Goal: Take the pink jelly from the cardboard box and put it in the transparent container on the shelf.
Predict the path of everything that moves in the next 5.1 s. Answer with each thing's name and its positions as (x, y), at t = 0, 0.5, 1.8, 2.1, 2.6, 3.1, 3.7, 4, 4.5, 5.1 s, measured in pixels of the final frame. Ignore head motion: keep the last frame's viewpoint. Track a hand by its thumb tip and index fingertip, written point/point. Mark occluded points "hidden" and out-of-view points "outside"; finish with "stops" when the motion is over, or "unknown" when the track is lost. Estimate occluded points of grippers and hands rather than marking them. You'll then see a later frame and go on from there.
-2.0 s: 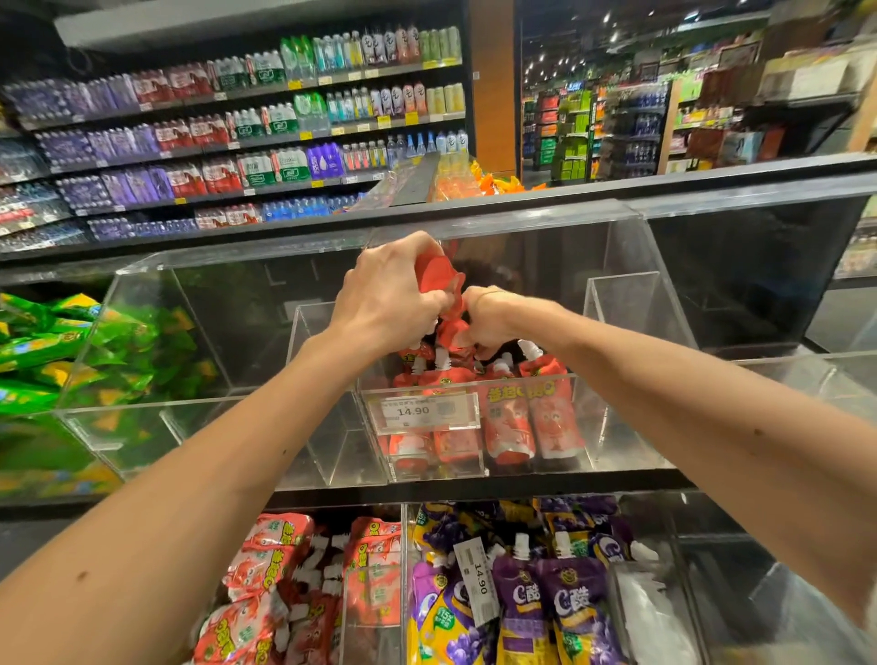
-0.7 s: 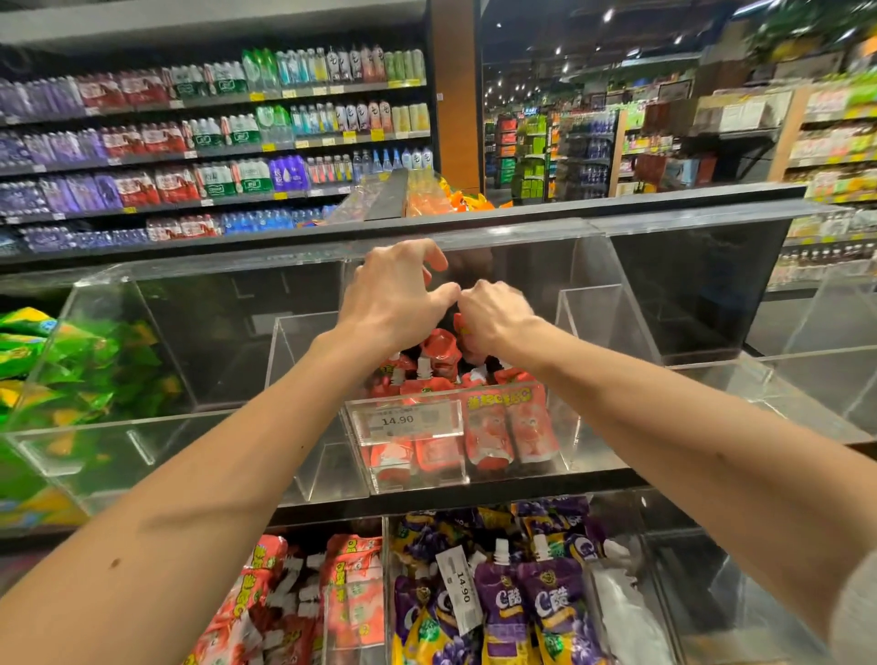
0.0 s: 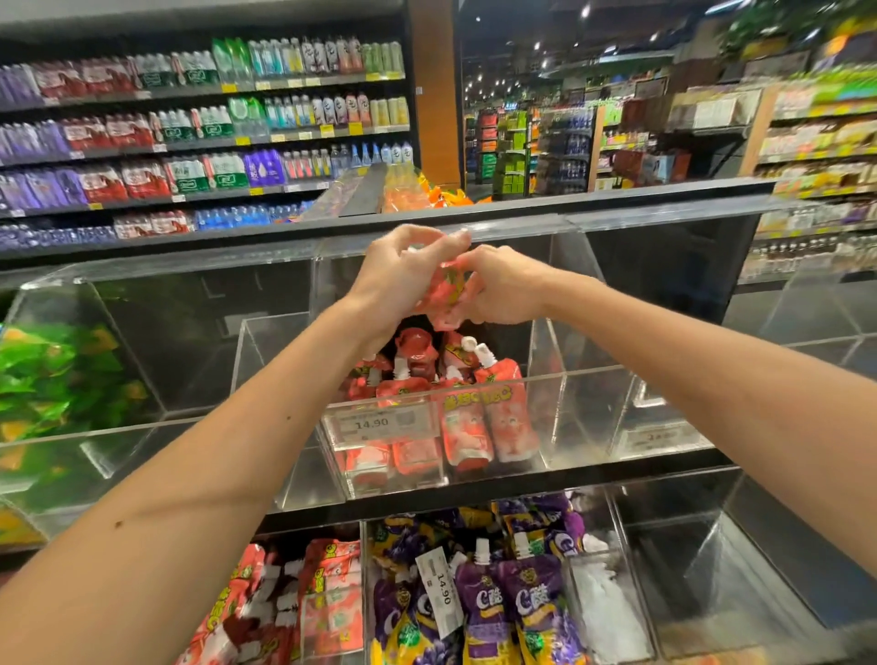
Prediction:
pink jelly pouch: (443, 292) (488, 284) (445, 358) (453, 369) hidden hidden hidden hidden hidden hidden
left hand: (467, 238)/(453, 241) (514, 362)/(482, 232) (459, 368)/(449, 347) (429, 330)/(444, 316) outside outside outside outside outside outside
right hand: (450, 317)/(449, 301) (507, 320)/(493, 326) (452, 342)/(456, 357) (458, 313)/(453, 331) outside outside outside outside outside outside

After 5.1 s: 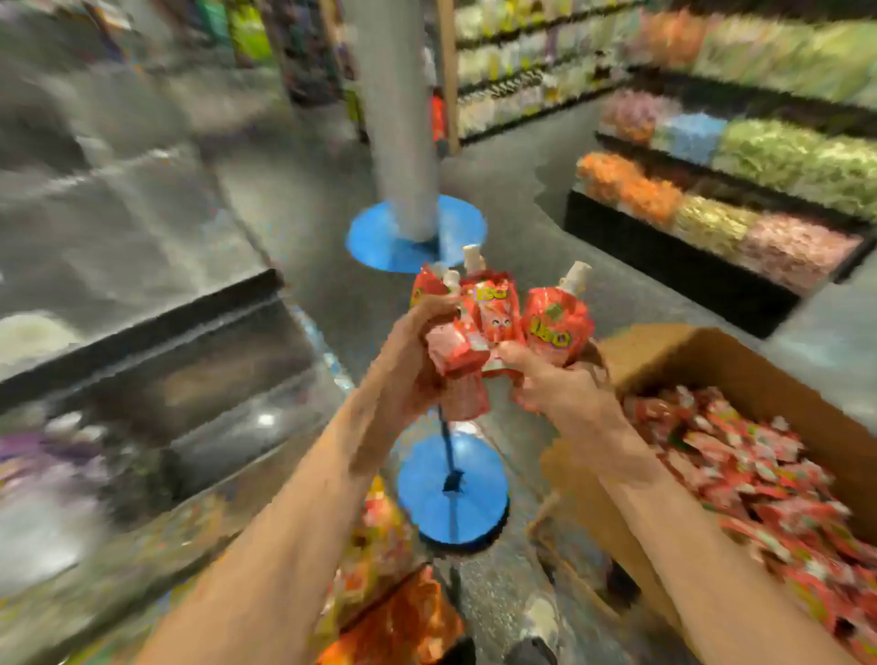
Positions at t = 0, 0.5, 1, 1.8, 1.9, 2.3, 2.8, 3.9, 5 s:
bunch of pink jelly pouches: (452, 340) outside outside outside outside outside outside outside outside
bunch of pink jelly pouches: (532, 322) outside outside outside outside outside outside outside outside
left hand: (467, 306)/(486, 302) outside unknown
right hand: (500, 349)/(498, 348) outside outside outside outside outside outside outside outside

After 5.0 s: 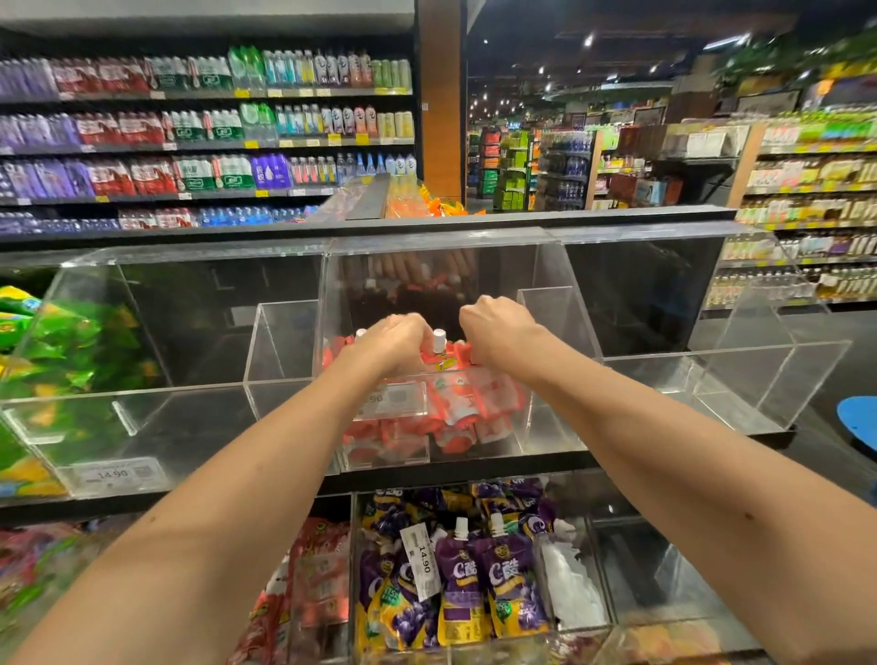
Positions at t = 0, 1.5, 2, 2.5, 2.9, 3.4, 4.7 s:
bunch of pink jelly pouches: hidden hidden outside outside outside outside (664, 607)
left hand: (432, 371)/(432, 359) outside outside outside outside outside outside/(584, 594)
right hand: (478, 334)/(477, 332) outside outside outside outside outside (613, 631)/(599, 610)

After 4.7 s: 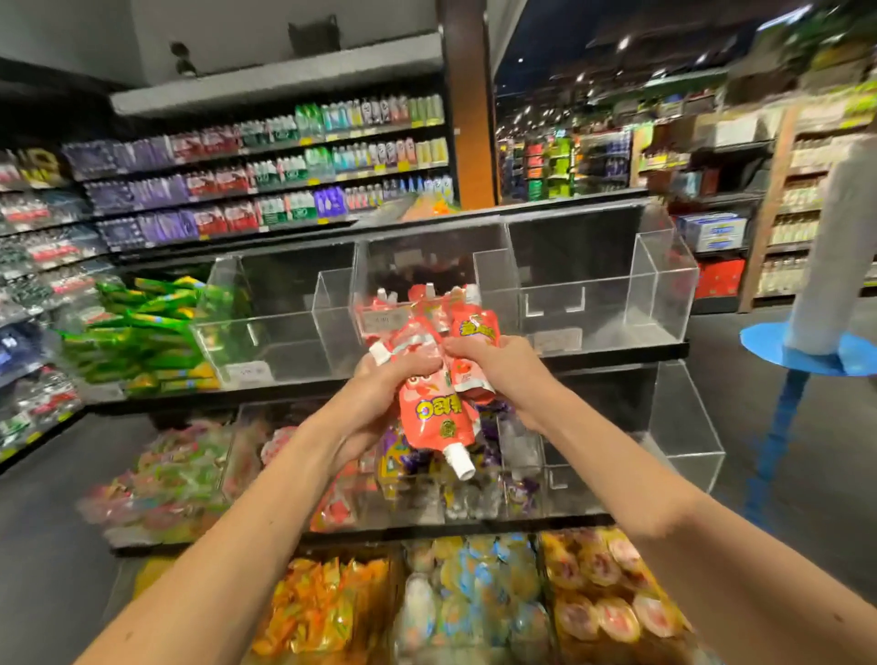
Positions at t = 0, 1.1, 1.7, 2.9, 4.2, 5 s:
bunch of pink jelly pouches: (428, 395) (368, 259) (388, 266) (375, 240) (395, 300) (400, 277)
bunch of pink jelly pouches: (471, 346) (450, 271) (449, 301) (429, 275) (430, 273) (432, 261)
left hand: (442, 365)/(442, 345) (373, 241)/(373, 235) (395, 250)/(392, 246) (373, 214)/(370, 219) (380, 301)/(389, 282) (422, 256)/(415, 268)
right hand: (443, 346)/(450, 353) (436, 255)/(445, 270) (435, 257)/(452, 269) (417, 257)/(407, 256) (436, 249)/(434, 262) (428, 260)/(425, 257)

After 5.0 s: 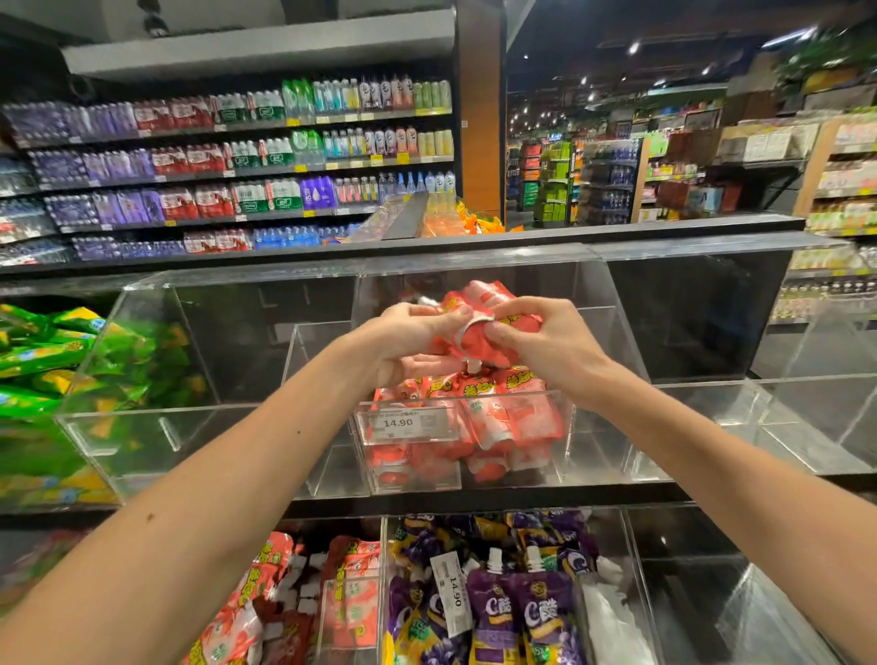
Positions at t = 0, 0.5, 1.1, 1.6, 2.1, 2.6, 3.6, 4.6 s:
bunch of pink jelly pouches: (432, 343) (446, 362) (441, 378) (446, 404) hidden hidden hidden hidden
bunch of pink jelly pouches: (491, 322) (508, 335) (493, 367) (491, 387) hidden hidden hidden hidden
left hand: (475, 315)/(455, 326) (464, 388)/(449, 354) (456, 388)/(438, 368) (451, 362)/(454, 359) outside unknown
right hand: (486, 322)/(481, 317) (490, 326)/(508, 334) (478, 354)/(495, 377) (500, 373)/(517, 386) outside unknown

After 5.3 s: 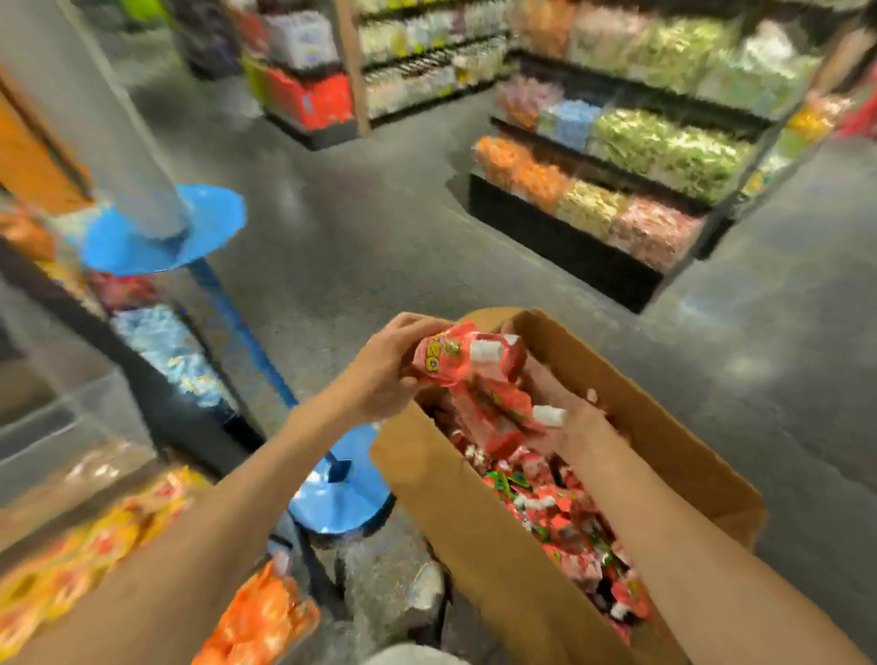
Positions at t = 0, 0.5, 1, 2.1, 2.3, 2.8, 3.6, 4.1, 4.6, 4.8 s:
bunch of pink jelly pouches: (449, 357) outside hidden hidden hidden hidden hidden hidden outside outside
bunch of pink jelly pouches: (377, 541) outside hidden hidden hidden outside outside outside outside outside
left hand: (444, 382)/(454, 334) outside unknown

